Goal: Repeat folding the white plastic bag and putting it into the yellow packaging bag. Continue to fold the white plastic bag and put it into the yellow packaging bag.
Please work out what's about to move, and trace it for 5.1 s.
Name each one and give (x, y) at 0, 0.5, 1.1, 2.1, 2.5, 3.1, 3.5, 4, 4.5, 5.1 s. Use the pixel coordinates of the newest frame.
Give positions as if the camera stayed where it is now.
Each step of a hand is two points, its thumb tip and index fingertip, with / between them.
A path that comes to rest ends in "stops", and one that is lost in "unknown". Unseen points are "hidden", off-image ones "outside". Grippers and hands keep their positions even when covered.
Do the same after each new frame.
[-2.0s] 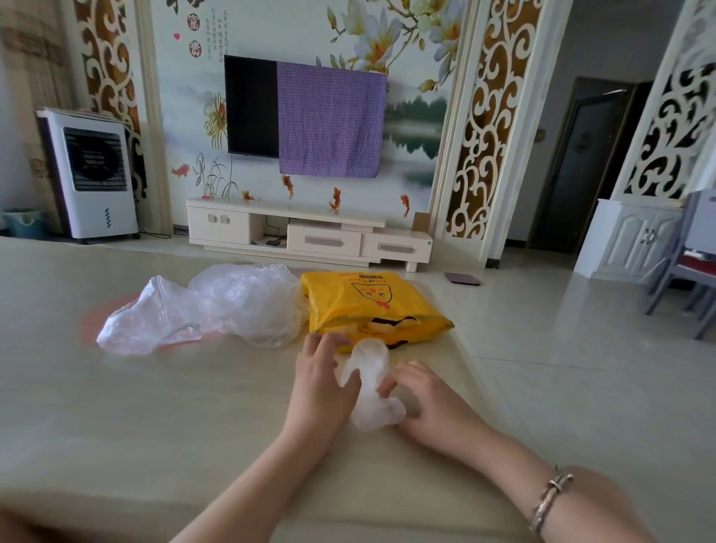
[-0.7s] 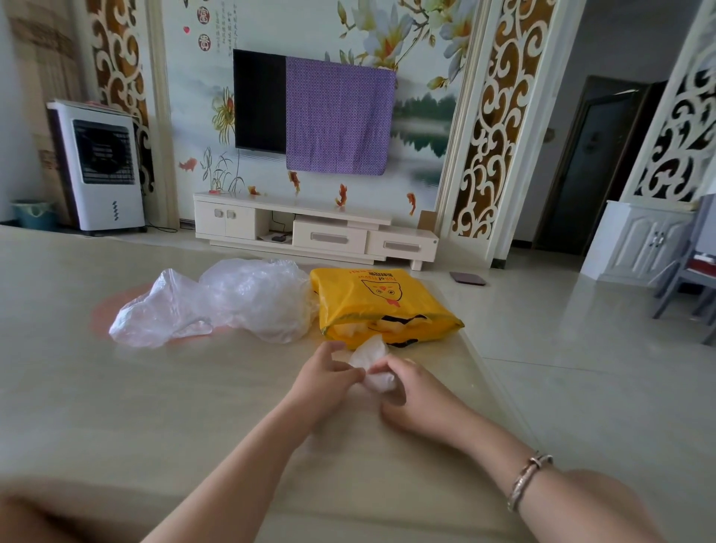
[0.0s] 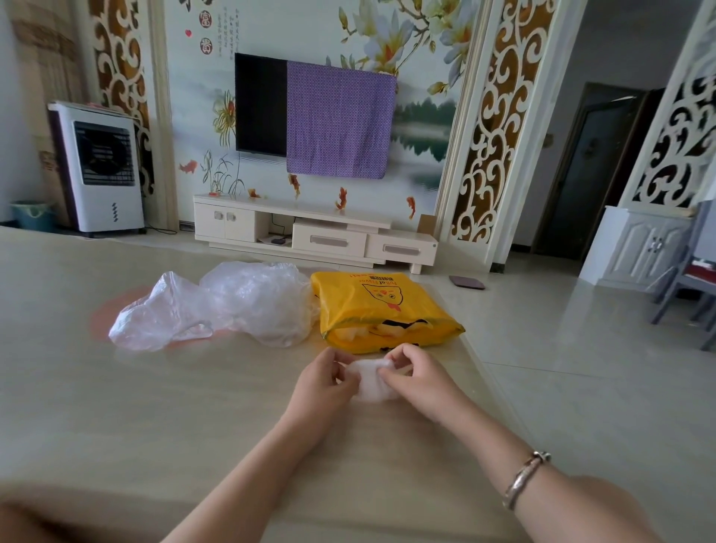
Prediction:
white plastic bag: (159, 313) (159, 313) (159, 313) (159, 313) (159, 313) (159, 313) (169, 314) (304, 318) (374, 349) (375, 339)
left hand: (355, 372)/(356, 363) (372, 366)/(371, 334) (365, 363)/(359, 348) (331, 347)/(339, 332) (324, 348)/(337, 335) (182, 343)/(194, 317) (158, 342)/(159, 314) (271, 303)/(265, 305) (361, 334)/(348, 325) (327, 325)/(328, 330)
right hand: (378, 365)/(385, 367) (377, 364)/(388, 351) (387, 362)/(392, 359) (338, 339)/(338, 345) (373, 360)/(348, 338) (239, 330)/(223, 322) (203, 321)/(192, 306) (334, 310)/(315, 308) (393, 328)/(395, 318) (419, 320)/(416, 330)

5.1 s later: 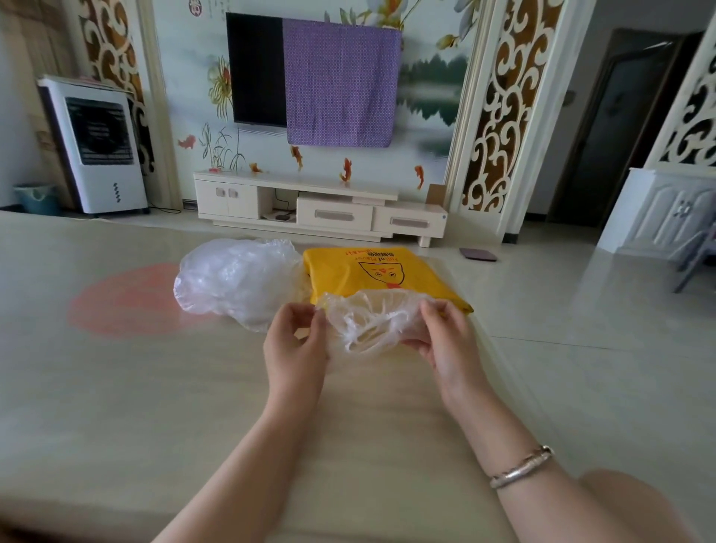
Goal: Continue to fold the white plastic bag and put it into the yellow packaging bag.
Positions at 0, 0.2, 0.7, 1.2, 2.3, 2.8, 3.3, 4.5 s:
white plastic bag: (373, 321) (377, 325) (377, 337) (370, 329) (373, 367) (381, 377) (374, 377) (368, 356)
left hand: (316, 308)/(318, 314) (312, 310)/(320, 320) (353, 329)/(347, 338) (314, 319)/(333, 314) (373, 388)/(357, 335) (367, 389)/(367, 337) (358, 399)/(361, 363) (325, 329)/(318, 360)
right hand: (422, 300)/(417, 311) (435, 298)/(430, 305) (415, 300)/(410, 306) (413, 319)/(415, 327) (382, 369)/(387, 330) (403, 406)/(396, 343) (407, 374)/(409, 379) (409, 344)/(404, 371)

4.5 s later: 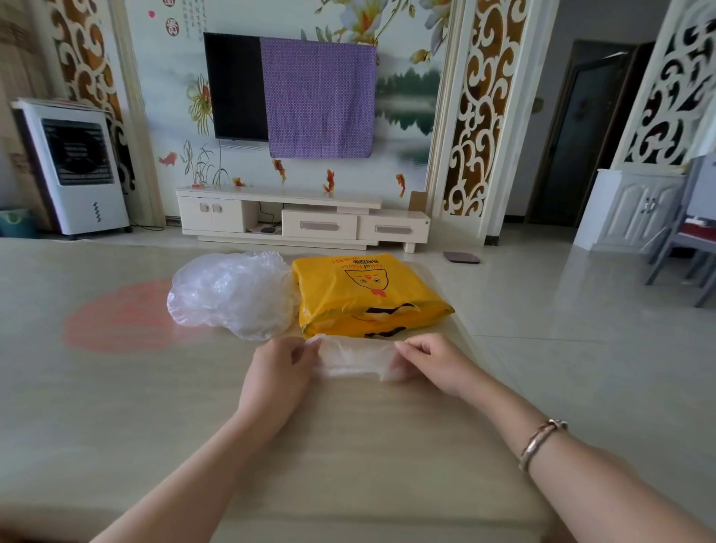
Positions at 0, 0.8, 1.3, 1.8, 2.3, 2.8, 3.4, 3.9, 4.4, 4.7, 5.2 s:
white plastic bag: (357, 357) (351, 366) (351, 358) (337, 361) (347, 365) (360, 369) (362, 359) (362, 358) (357, 363) stops
left hand: (316, 333)/(310, 363) (298, 354)/(293, 340) (322, 322)/(331, 319) (343, 346)/(335, 320) (338, 356)/(327, 315) (343, 376)/(350, 340) (350, 370)/(340, 350) (344, 362)/(334, 345) (358, 384)/(356, 346) (344, 360)/(346, 353) (335, 342)/(329, 338)
right hand: (395, 343)/(391, 368) (385, 347)/(400, 358) (380, 318)/(396, 325) (390, 309)/(395, 305) (358, 386)/(351, 358) (367, 392)/(366, 387) (369, 360)/(386, 364) (358, 393)/(352, 367) (363, 375)/(362, 363) (365, 357)/(367, 362) (360, 343)/(377, 339)

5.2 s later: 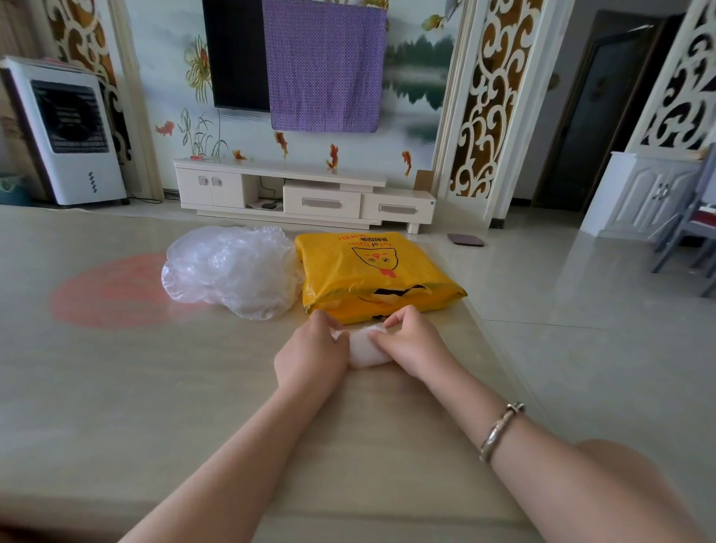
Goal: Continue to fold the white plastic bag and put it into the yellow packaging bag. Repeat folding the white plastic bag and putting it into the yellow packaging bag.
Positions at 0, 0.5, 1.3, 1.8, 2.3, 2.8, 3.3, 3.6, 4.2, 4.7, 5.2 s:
white plastic bag: (365, 346) (368, 349) (371, 325) (349, 308) hidden hidden hidden hidden hidden hidden hidden
white plastic bag: hidden hidden hidden hidden hidden hidden hidden (220, 270) (222, 252) (321, 292) (292, 293)
crumpled white plastic bags: (232, 270) (232, 270) (232, 270) (232, 270) (232, 270) (232, 270) (232, 270) (232, 270) (232, 270) (232, 270) (242, 247)
left hand: (341, 323)/(334, 319) (343, 323)/(331, 319) (356, 324)/(348, 306) (315, 319)/(323, 294) (307, 329)/(321, 293) (301, 330)/(324, 306) (204, 317)/(221, 286) (198, 319)/(209, 286) (192, 292)/(190, 268) (292, 277)/(296, 271) (223, 250)/(235, 250)
right hand: (368, 326)/(386, 321) (366, 339)/(379, 341) (383, 321)/(392, 302) (366, 305)/(350, 305) (329, 300)/(339, 304) (363, 328)/(358, 302) (286, 293)/(279, 292) (227, 280)/(222, 271) (274, 239)/(250, 230) (331, 266)/(317, 240) (325, 269)/(302, 241)

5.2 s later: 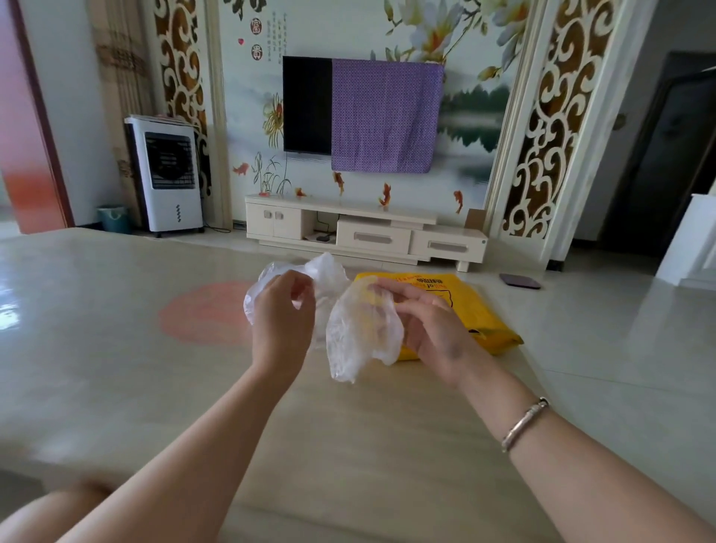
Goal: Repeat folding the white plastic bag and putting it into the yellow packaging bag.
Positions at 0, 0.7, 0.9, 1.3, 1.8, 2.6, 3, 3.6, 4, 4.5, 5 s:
white plastic bag: (362, 329) (419, 344) (424, 336) (429, 336) (447, 384) (426, 356) (439, 370) (439, 403) (442, 406) (444, 407) (437, 382)
crumpled white plastic bags: (311, 282) (299, 314) stops
left hand: (305, 287)/(314, 287) (409, 326)/(405, 320) (413, 329)/(411, 329) (397, 322)/(397, 329) (383, 304)/(413, 330) (380, 328)/(401, 335) (375, 341)/(381, 348) (402, 350)/(401, 331) (431, 417)/(416, 363) (418, 408)/(417, 401) (418, 384)/(393, 382)
right hand: (390, 309)/(371, 283) (430, 322)/(444, 285) (437, 329)/(442, 316) (459, 323)/(459, 338) (463, 335)/(459, 344) (470, 339)/(463, 350) (488, 335)/(486, 351) (470, 351)/(472, 345) (459, 408)/(464, 367) (465, 422)/(462, 412) (475, 365)/(471, 387)

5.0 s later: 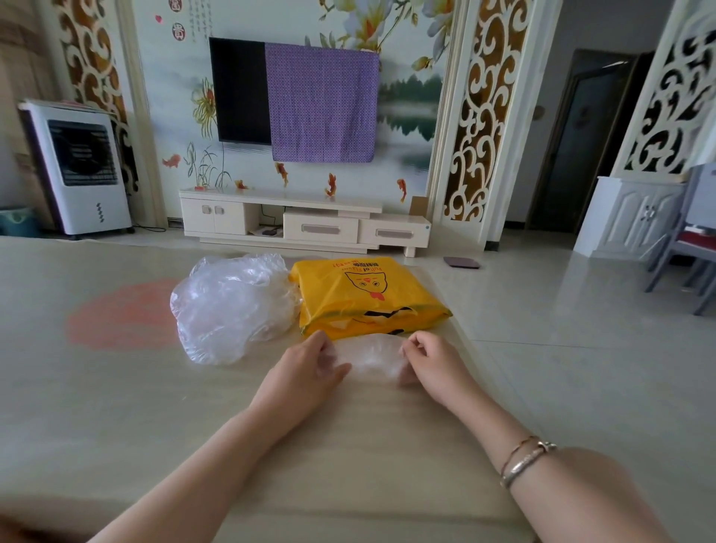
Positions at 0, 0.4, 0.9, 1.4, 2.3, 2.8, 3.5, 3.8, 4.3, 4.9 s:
white plastic bag: (367, 357) (360, 358) (354, 360) (358, 369) (348, 358) (362, 357) stops
left hand: (351, 362)/(326, 362) (316, 337)/(320, 345) (304, 340)/(305, 331) (351, 304)/(361, 321) (338, 341)/(328, 315) (347, 364)/(355, 361) (352, 363)/(349, 349) (351, 363)/(345, 344) (372, 363)/(357, 339) (342, 343)/(341, 341)
right hand: (405, 339)/(402, 359) (392, 335)/(403, 353) (388, 343)/(408, 352) (389, 323)/(405, 339) (361, 380)/(356, 344) (374, 389)/(372, 381) (376, 355)/(391, 344) (361, 374)/(360, 353) (370, 361)/(368, 355) (368, 339)/(374, 349)

